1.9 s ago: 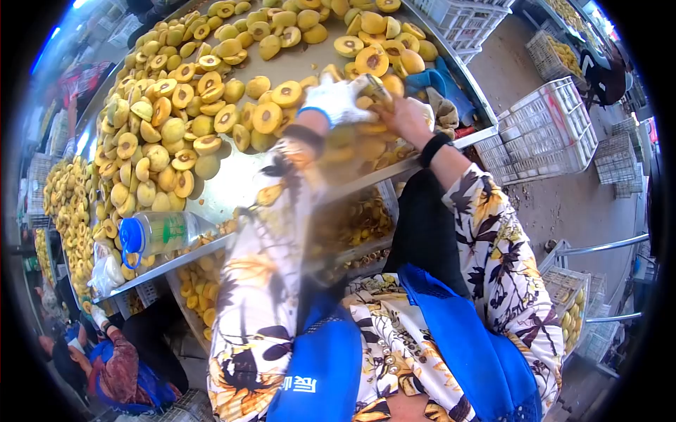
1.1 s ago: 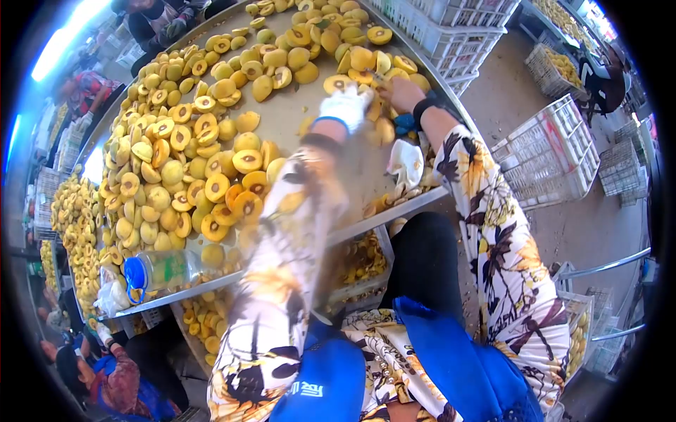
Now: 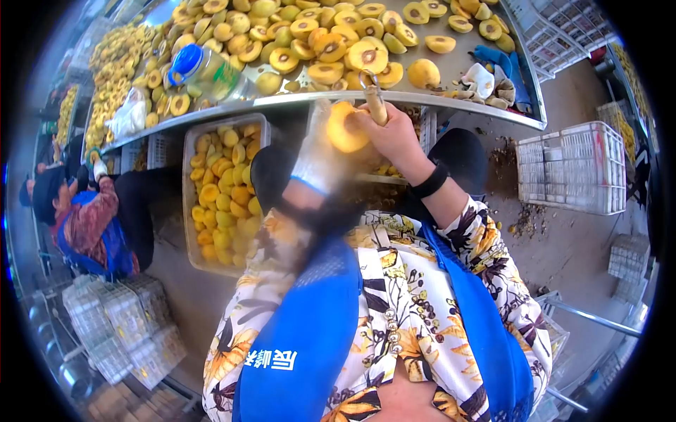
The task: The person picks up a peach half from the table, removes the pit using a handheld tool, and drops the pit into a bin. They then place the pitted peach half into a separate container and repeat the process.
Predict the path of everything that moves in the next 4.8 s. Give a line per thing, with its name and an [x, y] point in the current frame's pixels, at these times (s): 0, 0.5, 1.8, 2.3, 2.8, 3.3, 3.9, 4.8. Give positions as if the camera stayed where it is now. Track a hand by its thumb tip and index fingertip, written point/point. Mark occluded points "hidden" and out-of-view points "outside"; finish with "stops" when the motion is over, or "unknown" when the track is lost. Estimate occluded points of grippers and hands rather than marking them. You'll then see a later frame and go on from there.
wooden-handled pitting tool: [374, 100] [370, 152] [380, 159] [381, 158] [411, 138] [394, 151] [370, 104] [380, 144]
yellow peach half: [346, 127] [343, 149] [382, 139] [371, 129] hidden hidden hidden hidden
yellow peach half: [268, 82] [268, 82] [268, 82] [268, 82] [268, 82] [305, 99] [353, 124] [367, 135]
left hand: [317, 97]/[360, 104] [323, 128]/[343, 126] [369, 120]/[370, 121] [346, 115]/[373, 119] [238, 177]/[225, 188] [312, 82]/[294, 73] [326, 101]/[362, 115] [349, 122]/[357, 116]
right hand: [354, 117]/[361, 112] [370, 171]/[384, 160] [376, 175]/[383, 172] [380, 180]/[375, 180] [409, 149]/[417, 147] [393, 165]/[402, 157] [359, 127]/[361, 115] [390, 166]/[395, 160]

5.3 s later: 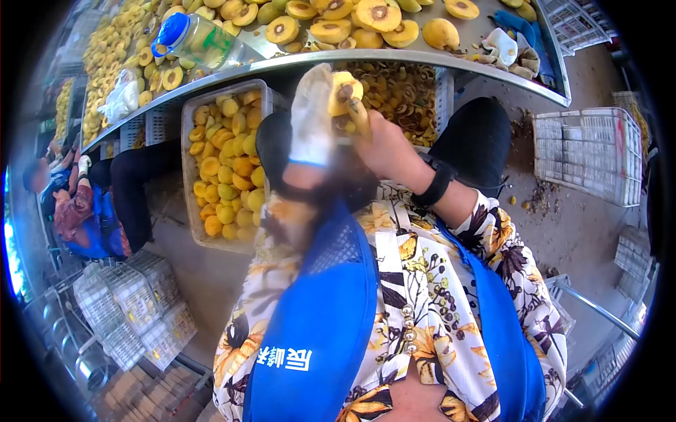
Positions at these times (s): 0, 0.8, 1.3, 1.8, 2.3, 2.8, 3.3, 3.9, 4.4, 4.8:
wooden-handled pitting tool: [358, 114] [338, 129] [339, 126] [338, 126] [354, 114] [358, 109] [353, 48] [329, 116] [332, 126] [334, 115]
yellow peach half: [343, 94] [331, 105] [337, 103] [341, 102] [277, 99] hidden hidden hidden hidden hidden
yellow peach half: [282, 31] [282, 31] [282, 31] [282, 31] [282, 31] [273, 27] [329, 75] [303, 100] [311, 115] [320, 101]
left hand: [319, 72]/[330, 68] [317, 77]/[333, 84] [331, 77]/[340, 79] [329, 73]/[341, 79] [248, 82]/[269, 83] [281, 27]/[255, 17] [325, 89]/[331, 61] [266, 76]/[293, 77] [285, 65]/[322, 89] [287, 67]/[314, 76]
right hand: [355, 137]/[365, 133] [345, 154]/[344, 146] [334, 157]/[333, 148] [333, 160]/[331, 147] [341, 142]/[343, 133] [351, 128]/[360, 126] [348, 63]/[338, 71] [328, 131]/[340, 120] [344, 147]/[352, 138] [342, 135]/[350, 129]

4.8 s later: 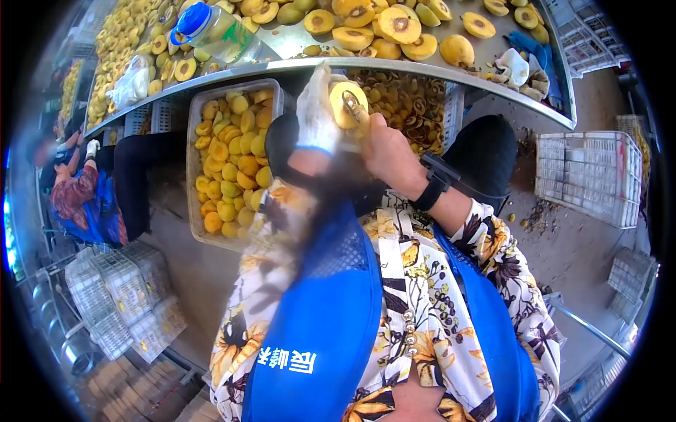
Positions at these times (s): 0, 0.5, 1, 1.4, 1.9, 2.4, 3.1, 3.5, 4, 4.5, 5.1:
wooden-handled pitting tool: [360, 118] [360, 131] [359, 131] [362, 127] [361, 135] [399, 119] [422, 66] [375, 98] [381, 114] [377, 127] [372, 131]
yellow peach half: [348, 103] [344, 122] [354, 108] [359, 106] [364, 107] hidden hidden hidden hidden hidden hidden
yellow peach half: [353, 37] [353, 37] [353, 37] [353, 37] [353, 37] [353, 37] [366, 57] [357, 77] [365, 98] [361, 112] [371, 104]
left hand: [318, 67]/[343, 79] [338, 67]/[356, 99] [337, 81]/[354, 88] [344, 76]/[359, 87] [342, 76]/[355, 81] [226, 116]/[210, 119] [365, 86]/[370, 57] [320, 62]/[348, 53] [334, 68]/[360, 74] [353, 76]/[365, 80] [354, 75]/[365, 80]
right hand: [366, 138]/[374, 133] [374, 147]/[375, 139] [355, 146]/[359, 140] [361, 148]/[362, 142] [353, 165]/[355, 160] [390, 134]/[390, 145] [408, 77]/[407, 72] [363, 114]/[375, 107] [382, 135]/[392, 122] [380, 148]/[391, 138] [364, 152]/[368, 143]

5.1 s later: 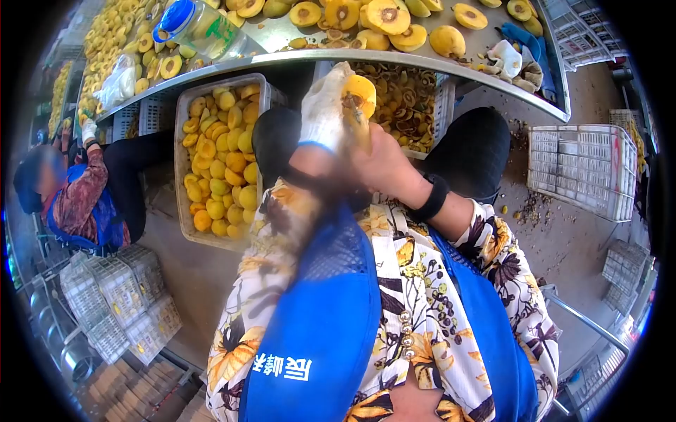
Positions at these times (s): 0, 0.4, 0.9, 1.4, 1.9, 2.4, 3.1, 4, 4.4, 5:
wooden-handled pitting tool: [359, 126] [360, 128] [377, 116] [401, 102] [368, 65] [354, 102] [346, 108] [385, 90] [371, 106] [355, 77]
yellow peach half: [305, 15] [305, 15] [305, 15] [320, 38] [337, 70] [332, 84] [337, 84] [253, 108] hidden hidden
yellow peach half: [341, 13] [341, 13] [341, 13] [341, 13] [341, 13] [341, 13] [341, 13] [341, 13] [341, 13] [328, 56]
left hand: [339, 68]/[351, 73] [351, 73]/[356, 76] [226, 86]/[207, 85] [315, 18]/[316, 7] [319, 61]/[329, 45] [298, 59]/[334, 61] [314, 64]/[326, 66] [233, 92]/[259, 91] [347, 17]/outside [296, 38]/[316, 34]
right hand: [351, 148]/[355, 138] [351, 152]/[348, 148] [369, 127]/[378, 124] [391, 114]/[399, 106] [348, 72]/[359, 78] [353, 121]/[367, 117] [343, 129]/[346, 131] [377, 109]/[372, 109] [368, 124]/[378, 124] [352, 97]/[367, 89]

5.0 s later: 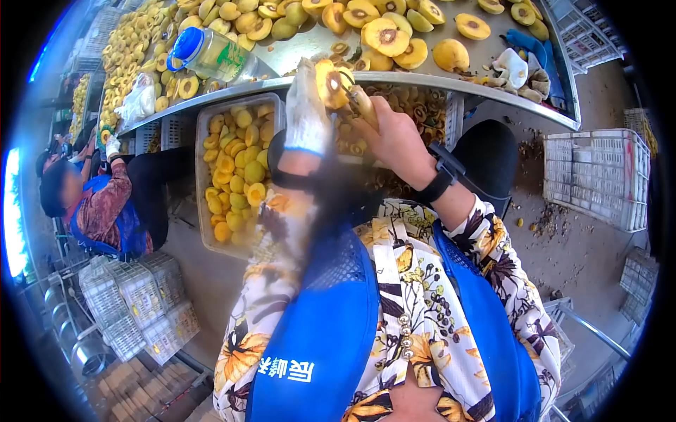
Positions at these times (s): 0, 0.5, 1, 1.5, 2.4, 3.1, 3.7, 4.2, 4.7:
wooden-handled pitting tool: [360, 102] [371, 122] [357, 139] [362, 141] [454, 97] [389, 90] [397, 102] [383, 113] [371, 117]
yellow peach half: [333, 84] [361, 100] [354, 113] [362, 112] hidden hidden hidden hidden hidden
large yellow peach half: [387, 36] [387, 36] [387, 36] [387, 36] [391, 43] [367, 121] [350, 100] [367, 97] [361, 105]
left hand: [303, 66]/[322, 60] [338, 73]/[360, 76] [335, 85]/[352, 92] [341, 83]/[366, 95] [395, 42]/[370, 20] [367, 105]/[367, 85] [361, 100]/[356, 83] [353, 97]/[350, 77] [349, 103]/[345, 85]
right hand: [358, 122]/[371, 113] [372, 142]/[384, 137] [355, 163]/[358, 159] [356, 171]/[355, 168] [434, 107]/[440, 98] [383, 117]/[390, 106] [384, 123]/[400, 120] [384, 144]/[395, 143] [378, 152]/[384, 146]

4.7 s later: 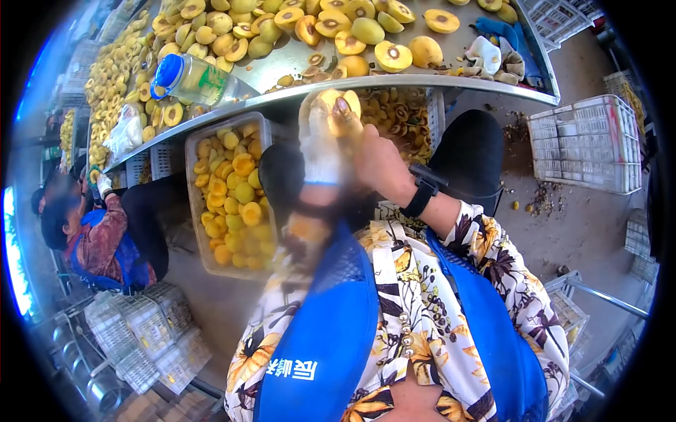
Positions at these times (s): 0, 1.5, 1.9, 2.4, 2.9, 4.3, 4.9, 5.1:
wooden-handled pitting tool: [350, 120] [351, 132] [339, 140] [342, 145] [338, 145] [346, 139] [368, 129] [375, 124]
large yellow peach half: [338, 111] [340, 115] [325, 120] [339, 122] [335, 126] [309, 129] [214, 204] hidden
left hand: [326, 110]/[321, 94] [317, 99]/[329, 90] [302, 106]/[308, 99] [317, 102]/[325, 103] [319, 104]/[322, 104] [286, 118]/[309, 113] [198, 196]/[201, 191] [256, 119]/[241, 108]
right hand: [361, 153]/[366, 147] [358, 157]/[363, 150] [340, 169]/[342, 166] [341, 172]/[339, 171] [344, 173]/[348, 165] [334, 160]/[334, 159] [360, 151]/[366, 153] [367, 144]/[372, 146]

